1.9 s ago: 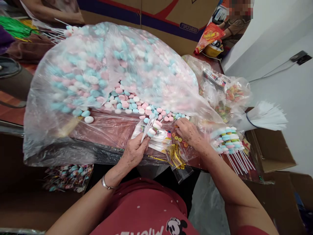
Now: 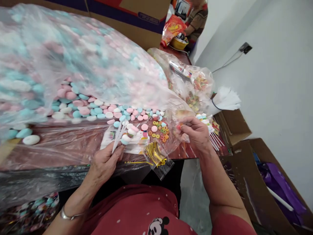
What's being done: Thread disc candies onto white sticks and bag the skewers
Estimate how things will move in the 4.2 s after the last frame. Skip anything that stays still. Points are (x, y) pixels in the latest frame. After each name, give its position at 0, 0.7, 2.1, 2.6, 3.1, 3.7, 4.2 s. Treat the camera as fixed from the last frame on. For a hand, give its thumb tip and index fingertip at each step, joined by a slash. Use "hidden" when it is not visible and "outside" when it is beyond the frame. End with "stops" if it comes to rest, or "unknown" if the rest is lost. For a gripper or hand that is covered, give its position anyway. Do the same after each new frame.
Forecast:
bunch of white sticks: (118, 136) (117, 138) (126, 137) (126, 137) (108, 134) (106, 131) (109, 135)
blue, white and pink candy skewer: (129, 134) (128, 135) (133, 136) (133, 137) (121, 133) (119, 131) (121, 132)
orange ring candy: (179, 128) (169, 128) (143, 123) (137, 130) (127, 124) (125, 121) (127, 121)
white and pink disc candies: hidden hidden hidden hidden hidden (141, 116) (146, 122)
left hand: (122, 148)/(119, 157) (122, 147)/(121, 156) (123, 147)/(126, 152) (123, 147)/(126, 153) (118, 145)/(117, 156) (117, 143)/(117, 153) (117, 143)/(119, 152)
right hand: (179, 125)/(180, 123) (171, 129)/(169, 129) (143, 123)/(146, 122) (136, 131)/(137, 128) (138, 119)/(136, 111) (141, 118)/(138, 116) (151, 123)/(148, 126)

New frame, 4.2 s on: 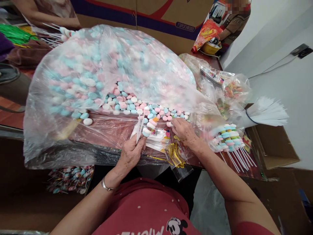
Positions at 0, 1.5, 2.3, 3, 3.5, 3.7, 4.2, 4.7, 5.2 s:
bunch of white sticks: (140, 129) (142, 129) (145, 131) (150, 131) (149, 131) (147, 131) (156, 125) (153, 126) (147, 127)
blue, white and pink candy skewer: (149, 129) (151, 128) (153, 130) (157, 130) (156, 129) (155, 129) (166, 123) (167, 123) (161, 123)
orange ring candy: (156, 120) (157, 121) (160, 123) (163, 124) (166, 122) (167, 121) (171, 119) (172, 118) (167, 120)
white and pink disc candies: (170, 124) (172, 123) (170, 122) (166, 118) (161, 121) (160, 123) (173, 116) (173, 114) (169, 115)
left hand: (145, 138)/(144, 146) (146, 139)/(146, 146) (146, 140)/(145, 149) (148, 140)/(150, 145) (148, 139)/(147, 146) (148, 139)/(146, 147) (155, 137)/(155, 143) (160, 136)/(160, 139) (159, 137)/(156, 138)
right hand: (174, 126)/(171, 128) (174, 124)/(173, 124) (170, 124)/(170, 123) (165, 119)/(167, 117) (164, 124)/(158, 120) (162, 126)/(155, 122) (174, 119)/(173, 112) (168, 124)/(167, 116) (169, 124)/(167, 111)

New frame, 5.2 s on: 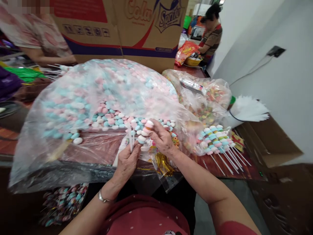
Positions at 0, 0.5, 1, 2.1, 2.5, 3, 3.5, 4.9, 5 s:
bunch of white sticks: (131, 138) (125, 141) (122, 138) (124, 137) (127, 141) (130, 139) (129, 140) (137, 139) (137, 139)
blue, white and pink candy skewer: (145, 133) (144, 132) (225, 125) (209, 126) stops
pink candy skewer: hidden hidden hidden (132, 140) (139, 136) (141, 137) (139, 138) (146, 137) (146, 137)
left hand: (142, 146)/(141, 147) (142, 149)/(140, 148) (133, 142)/(133, 145) (130, 143)/(134, 145) (133, 145)/(134, 152) (134, 145)/(136, 152) (133, 145)/(134, 153) (136, 148)/(140, 152) (136, 148)/(139, 153)
right hand: (148, 132)/(147, 120) (141, 141)/(143, 126) (230, 132)/(226, 127) (167, 140)/(163, 142) (159, 126)/(157, 124) (158, 126)/(154, 125) (155, 130)/(152, 129) (153, 126)/(158, 123) (152, 125)/(157, 123)

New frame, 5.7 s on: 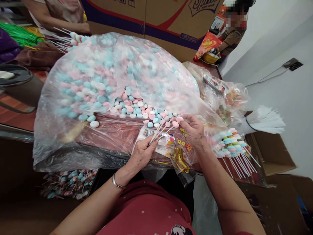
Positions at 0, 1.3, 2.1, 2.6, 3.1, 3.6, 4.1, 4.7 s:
bunch of white sticks: (156, 133) (157, 131) (155, 133) (155, 134) (155, 134) (156, 134) (164, 136) (164, 135)
pink candy skewer: (166, 133) (164, 133) (160, 136) (161, 136) (161, 136) (162, 137) (166, 140) (166, 139)
pair of pink disc candies: (178, 122) (171, 125) (160, 136) (160, 137) (160, 137) (161, 137) (165, 140) (165, 140)
right hand: (179, 119)/(181, 118) (173, 127)/(170, 124) (191, 130)/(187, 129) (190, 136)/(187, 137) (182, 140)/(179, 143) (180, 144)/(178, 146) (180, 132)/(181, 128) (181, 133)/(176, 129)

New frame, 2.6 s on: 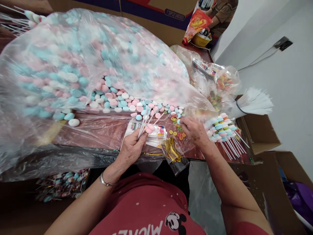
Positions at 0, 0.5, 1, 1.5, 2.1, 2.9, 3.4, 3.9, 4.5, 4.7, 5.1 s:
bunch of white sticks: (143, 126) (143, 126) (145, 126) (154, 127) (153, 127) (143, 124) stops
pink candy skewer: (150, 128) (150, 128) (151, 128) (156, 131) (155, 131) (150, 126) stops
yellow ring candy: hidden hidden hidden (170, 119) (166, 119) (153, 123) stops
pair of pink disc candies: hidden hidden hidden hidden hidden hidden (170, 114) (169, 118) (169, 123) (167, 124) (166, 125)
right hand: (182, 124)/(178, 126) (173, 130)/(170, 133) (172, 134)/(170, 136) (169, 121)/(170, 117) (170, 122)/(165, 119) (158, 110)/(153, 104) (170, 115)/(168, 116) (165, 119)/(161, 120) (171, 121)/(169, 122) (169, 123)/(166, 125) (166, 124)/(164, 127)

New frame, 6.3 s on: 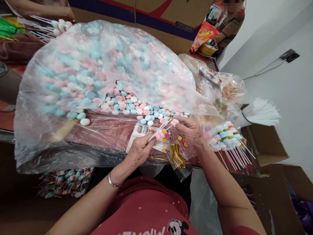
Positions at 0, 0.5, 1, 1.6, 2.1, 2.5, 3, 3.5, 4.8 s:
bunch of white sticks: (158, 131) (157, 130) (155, 128) (152, 128) (152, 128) (154, 128) (159, 132) (159, 133) hidden
pair of pink disc candies: (175, 123) (169, 123) (163, 126) (163, 125) (163, 125) (164, 125) (168, 131) (167, 131) hidden
yellow ring candy: hidden hidden hidden hidden hidden hidden (176, 124) (172, 128) hidden
right hand: (174, 124)/(172, 118) (170, 125)/(167, 118) (167, 129)/(160, 120) (184, 134)/(181, 135) (181, 133)/(177, 135) (181, 136)/(180, 140) (176, 126)/(178, 122) (176, 129)/(171, 129) (170, 119)/(164, 115)

